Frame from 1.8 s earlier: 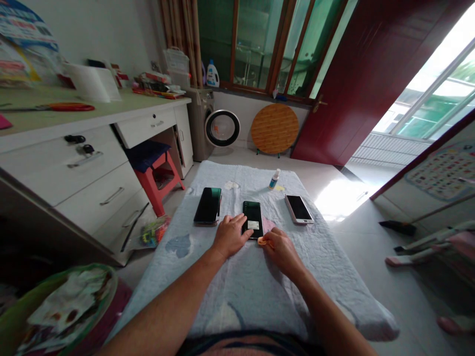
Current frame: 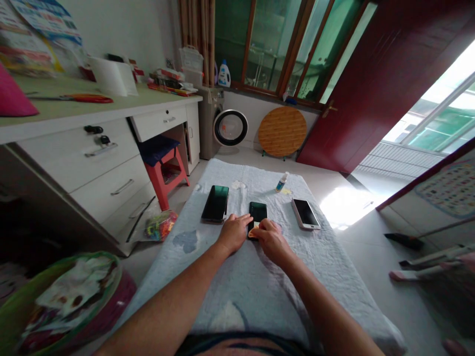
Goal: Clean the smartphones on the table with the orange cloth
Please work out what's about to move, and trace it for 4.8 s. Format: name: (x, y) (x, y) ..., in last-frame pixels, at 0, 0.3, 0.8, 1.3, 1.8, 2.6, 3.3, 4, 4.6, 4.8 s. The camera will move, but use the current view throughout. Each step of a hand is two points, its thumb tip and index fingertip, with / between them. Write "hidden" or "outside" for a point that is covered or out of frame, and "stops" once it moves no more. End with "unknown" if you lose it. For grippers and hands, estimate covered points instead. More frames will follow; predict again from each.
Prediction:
orange cloth: (252, 232) (250, 220) (249, 234) (249, 209) (247, 219) (250, 210) (247, 240) (267, 240) (260, 210) (258, 204)
left hand: (244, 227)/(254, 218) (244, 222)/(253, 217) (242, 225)/(251, 213) (249, 232)/(246, 205) (256, 242)/(248, 204) (255, 243)/(249, 204) (248, 219)/(253, 216) (252, 228)/(252, 216) stops
right hand: (255, 233)/(248, 236) (251, 227)/(245, 225) (249, 241)/(246, 244) (249, 209)/(249, 212) (247, 223)/(245, 226) (251, 212)/(250, 213) (247, 240)/(246, 243) (271, 241)/(267, 242) (262, 209)/(261, 213) (259, 204)/(257, 206)

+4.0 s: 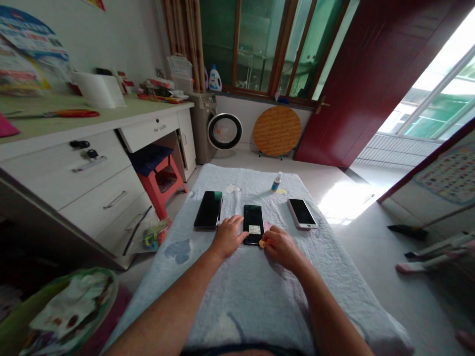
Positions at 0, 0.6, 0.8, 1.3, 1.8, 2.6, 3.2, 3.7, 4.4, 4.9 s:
orange cloth: (262, 243) (255, 212) (252, 206) (246, 210) (251, 226) (255, 208) (261, 231) (278, 215) (273, 223) (281, 222)
left hand: (246, 232)/(247, 219) (247, 232)/(247, 221) (247, 232)/(248, 220) (247, 232)/(245, 219) (246, 232)/(245, 220) (246, 233)/(246, 221) (245, 231)/(246, 219) (248, 227)/(246, 217) (244, 222)/(245, 215) (240, 218)/(241, 212)
right hand: (267, 244)/(263, 245) (256, 212)/(256, 216) (253, 206)/(252, 209) (249, 210)/(244, 212) (252, 229)/(247, 231) (258, 209)/(254, 212) (265, 231)/(261, 228) (281, 215)/(278, 219) (270, 222)/(267, 223) (244, 243)/(250, 225)

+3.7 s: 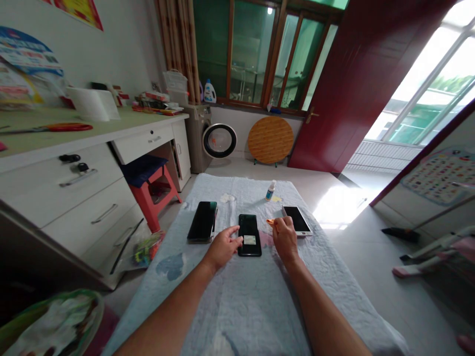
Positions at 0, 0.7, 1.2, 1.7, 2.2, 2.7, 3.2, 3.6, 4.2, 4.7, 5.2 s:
orange cloth: (272, 223) (266, 232) (275, 231) stops
black smartphone with white sticker: (249, 234) (249, 234) (247, 232) (252, 230) (249, 233) (248, 231) (284, 212) (297, 217) stops
left hand: (243, 238)/(241, 227) (239, 232)/(239, 225) (235, 229)/(235, 222) (245, 233)/(247, 223) unknown
right hand: (275, 224)/(272, 227) (265, 231)/(262, 232) (239, 254)/(245, 235) (260, 241)/(256, 224) (254, 240)/(256, 229) (247, 244)/(254, 231) (281, 224)/(289, 212) (293, 223)/(303, 215) (293, 224)/(302, 215) (292, 222)/(298, 213) (281, 226)/(280, 218)

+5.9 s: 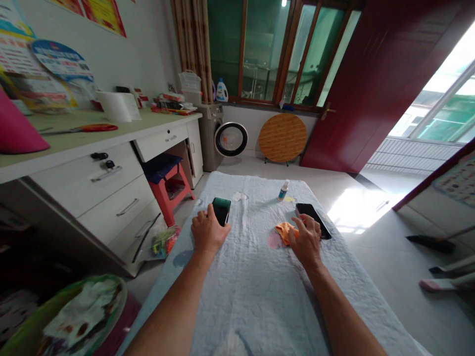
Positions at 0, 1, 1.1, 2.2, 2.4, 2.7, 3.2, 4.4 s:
orange cloth: (284, 232) (281, 231) (281, 232) (282, 231) (282, 230) (276, 237) (279, 236) (262, 247)
large black smartphone: (219, 215) (257, 234) (256, 234) (255, 239) (255, 239) (255, 239) (256, 238) (260, 240)
left hand: (224, 222)/(210, 206) (259, 248)/(253, 228) (261, 249)/(253, 229) (223, 222)/(215, 210) (223, 222)/(215, 209) (243, 226)/(244, 212) (261, 262)/(255, 231) (264, 265)/(260, 230)
right hand: (293, 229)/(291, 220) (281, 236)/(281, 227) (281, 237)/(280, 228) (285, 231)/(284, 228) (285, 231)/(284, 225) (277, 234)/(279, 240) (283, 235)/(283, 235) (266, 251)/(259, 252)

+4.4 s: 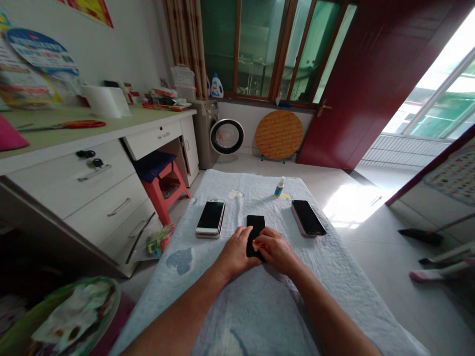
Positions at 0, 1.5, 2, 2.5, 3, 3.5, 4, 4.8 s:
orange cloth: (257, 244) (252, 212) (260, 210) (246, 212) (264, 213) (269, 228) (272, 249) (272, 262)
left hand: (260, 262)/(255, 228) (261, 260)/(255, 236) (261, 261)/(256, 236) (261, 261)/(254, 235) (262, 261)/(255, 234) (262, 260)/(253, 234) (261, 259)/(253, 235) (253, 248)/(257, 236)
right hand: (262, 249)/(254, 249) (254, 213)/(251, 215) (262, 213)/(259, 215) (249, 213)/(247, 215) (266, 213)/(265, 215) (271, 227)/(269, 231) (272, 246)/(273, 255) (276, 261)/(271, 268)

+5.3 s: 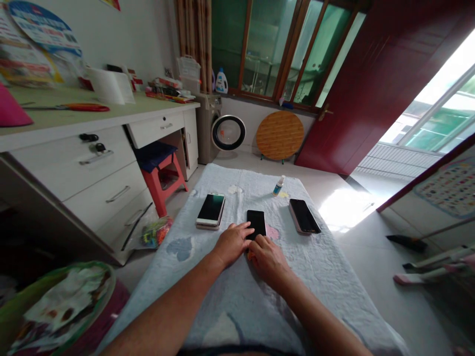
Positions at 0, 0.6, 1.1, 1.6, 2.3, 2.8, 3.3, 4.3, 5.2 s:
orange cloth: (251, 254) (265, 255) (260, 248) (256, 240) (250, 206) (244, 216) (244, 236) (244, 245) (252, 207)
left hand: (250, 241)/(255, 231) (251, 242)/(255, 232) (248, 240)/(255, 231) (256, 245)/(255, 244) (262, 256)/(265, 246) (263, 261)/(267, 250) (264, 270)/(269, 253) stops
right hand: (253, 252)/(250, 253) (269, 253)/(266, 257) (250, 251)/(247, 252) (262, 237)/(255, 238) (252, 204)/(248, 206) (247, 216)/(245, 220) (245, 235)/(244, 240) (246, 243)/(244, 250) (254, 206)/(250, 208)

